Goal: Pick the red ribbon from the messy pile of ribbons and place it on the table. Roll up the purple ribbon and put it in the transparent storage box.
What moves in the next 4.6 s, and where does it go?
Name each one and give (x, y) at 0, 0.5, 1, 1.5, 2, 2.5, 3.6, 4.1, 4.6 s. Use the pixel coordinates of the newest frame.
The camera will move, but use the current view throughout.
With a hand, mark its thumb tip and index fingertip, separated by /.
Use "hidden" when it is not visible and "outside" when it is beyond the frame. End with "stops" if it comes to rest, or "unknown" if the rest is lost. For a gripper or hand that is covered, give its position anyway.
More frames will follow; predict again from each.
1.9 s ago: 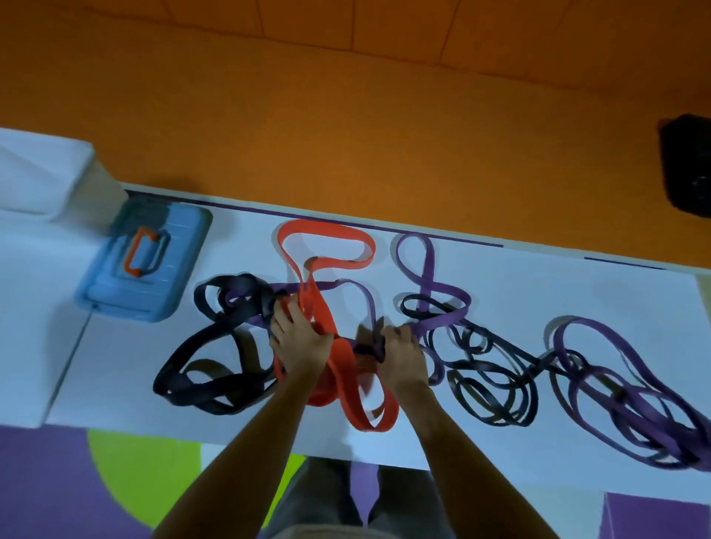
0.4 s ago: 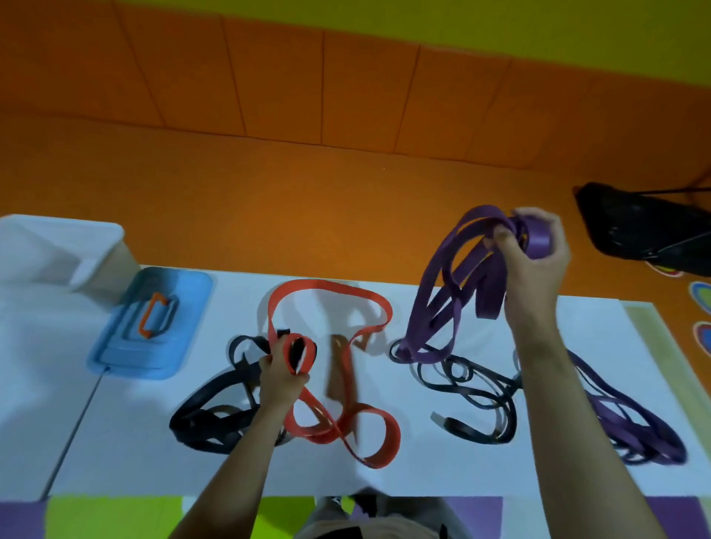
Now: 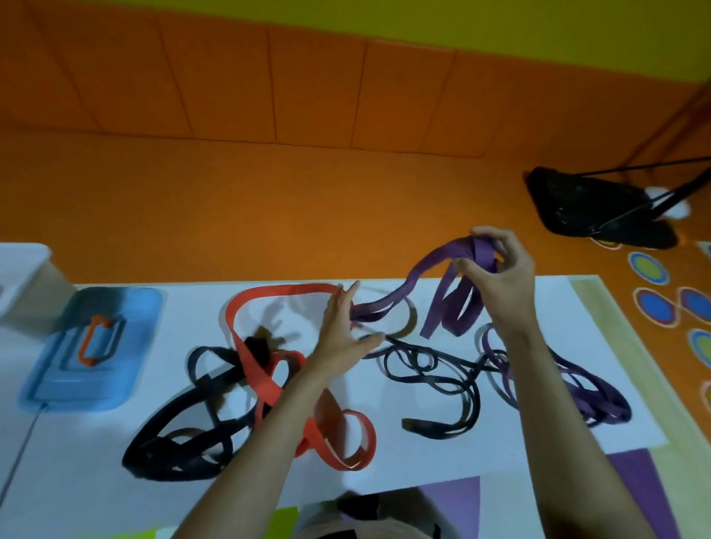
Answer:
purple ribbon: (450, 283) (566, 306) (572, 330) (571, 332) (575, 323) (530, 350) outside hidden outside
purple ribbon: (572, 383) (572, 383) (572, 383) (564, 380) (598, 353) (571, 314) outside outside outside
left hand: (386, 333)/(359, 281) (580, 321)/(562, 283) (568, 325)/(563, 326) (561, 333)/(567, 329) (566, 295)/(544, 290) (492, 303)/(497, 297) outside unknown
right hand: (455, 259)/(471, 231) (579, 268)/(588, 242) (596, 390)/(609, 361) (581, 393)/(581, 374) (603, 346)/(610, 349) (572, 283)/(575, 304) outside outside outside

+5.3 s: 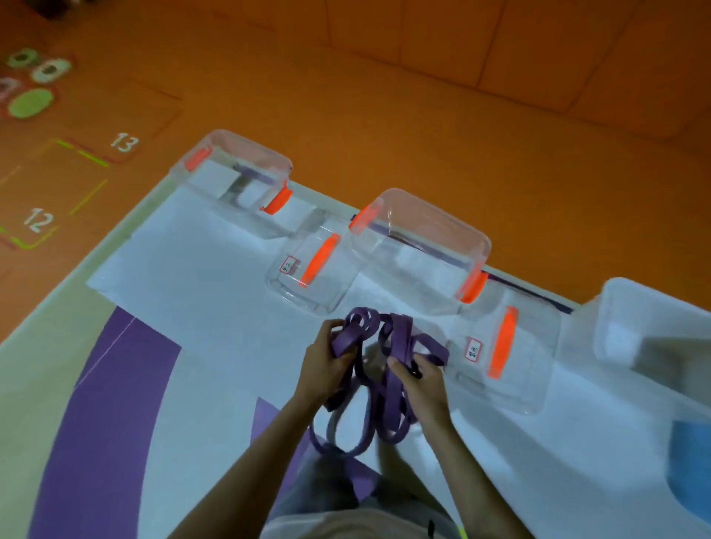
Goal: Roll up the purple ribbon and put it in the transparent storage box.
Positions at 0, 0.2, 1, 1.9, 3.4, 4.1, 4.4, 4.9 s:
purple ribbon: (350, 367) (347, 362) (333, 366) stops
purple ribbon: (400, 372) (386, 364) (394, 349) stops
left hand: (354, 348)/(349, 327) (351, 346)/(345, 318) (401, 393)/(414, 368) outside outside outside outside outside
right hand: (392, 360)/(395, 370) (371, 374)/(374, 373) (422, 420)/(446, 406) outside outside outside outside outside

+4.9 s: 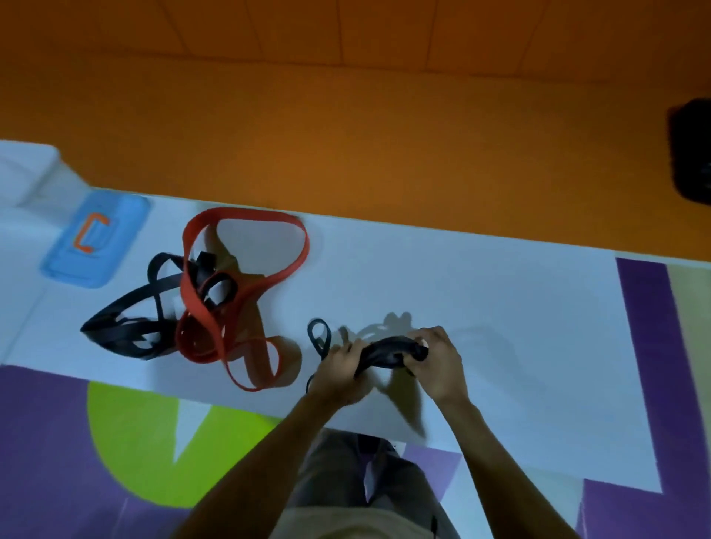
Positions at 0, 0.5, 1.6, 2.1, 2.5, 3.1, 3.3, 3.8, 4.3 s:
thin black ribbon: (378, 353) (205, 353) outside outside outside outside outside outside outside
wide black ribbon: (144, 313) (144, 313) (139, 293) (72, 274) outside outside outside outside outside
left hand: (362, 364)/(363, 345) (178, 348)/(171, 322) outside outside outside outside outside outside outside
right hand: (408, 359)/(407, 343) (270, 331)/(267, 289) (129, 315)/(123, 289) (66, 284)/(67, 270) outside outside outside outside outside

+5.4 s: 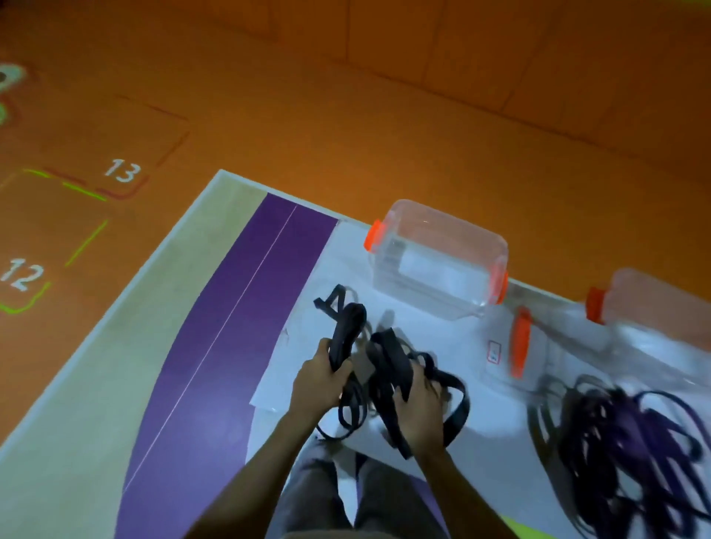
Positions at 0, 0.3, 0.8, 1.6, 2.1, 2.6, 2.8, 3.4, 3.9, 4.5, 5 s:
wide black ribbon: (405, 383) (413, 388) (407, 399) (405, 379) stops
left hand: (350, 357)/(338, 354) (386, 371)/(367, 341) (386, 384)/(368, 327) outside/(697, 535) outside outside outside outside outside outside outside
right hand: (397, 388)/(414, 362) (389, 390)/(413, 361) (437, 431)/(452, 405) outside outside outside outside outside outside outside outside

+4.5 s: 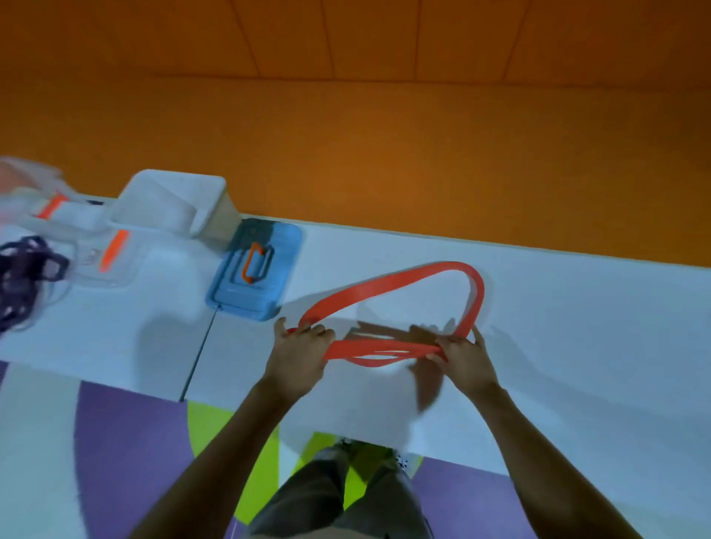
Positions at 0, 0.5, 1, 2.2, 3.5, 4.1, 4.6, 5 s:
red ribbon: (389, 322) (312, 303) (110, 330) (129, 321) (75, 316) (58, 307) (12, 293) (7, 295)
left hand: (320, 354)/(325, 343) (246, 340)/(230, 330) (29, 358)/(13, 363) (51, 319)/(67, 303) (45, 278)/(45, 240) (34, 269)/(39, 231) outside outside
right hand: (428, 351)/(431, 334) (356, 309)/(355, 298) (81, 316)/(72, 322) (133, 337)/(130, 338) (51, 250)/(56, 244) (26, 238)/(17, 229) outside outside

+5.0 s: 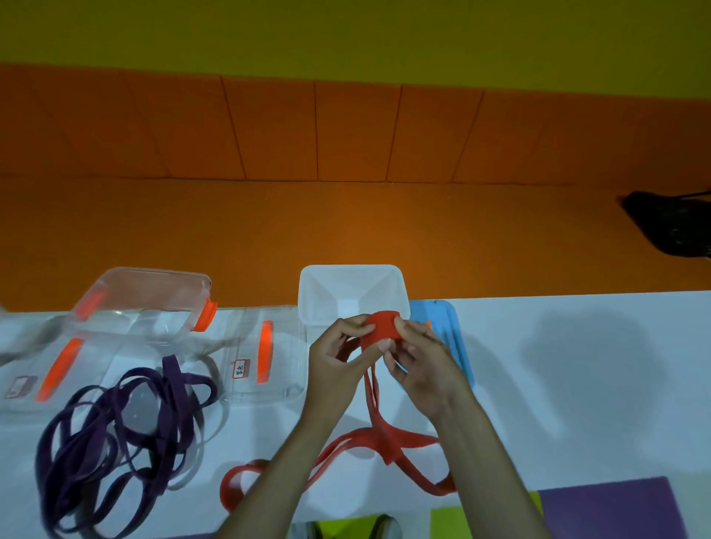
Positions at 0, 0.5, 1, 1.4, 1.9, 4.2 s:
red ribbon: (375, 400) (368, 406) (368, 398) (363, 383) (363, 373) hidden
left hand: (384, 340)/(373, 326) (385, 351)/(371, 325) (370, 319)/(371, 300) (369, 299)/(366, 287) (365, 303)/(354, 289) unknown
right hand: (394, 320)/(394, 322) (381, 328)/(373, 346) (378, 321)/(383, 299) (380, 305)/(394, 302) (386, 293)/(387, 289) unknown

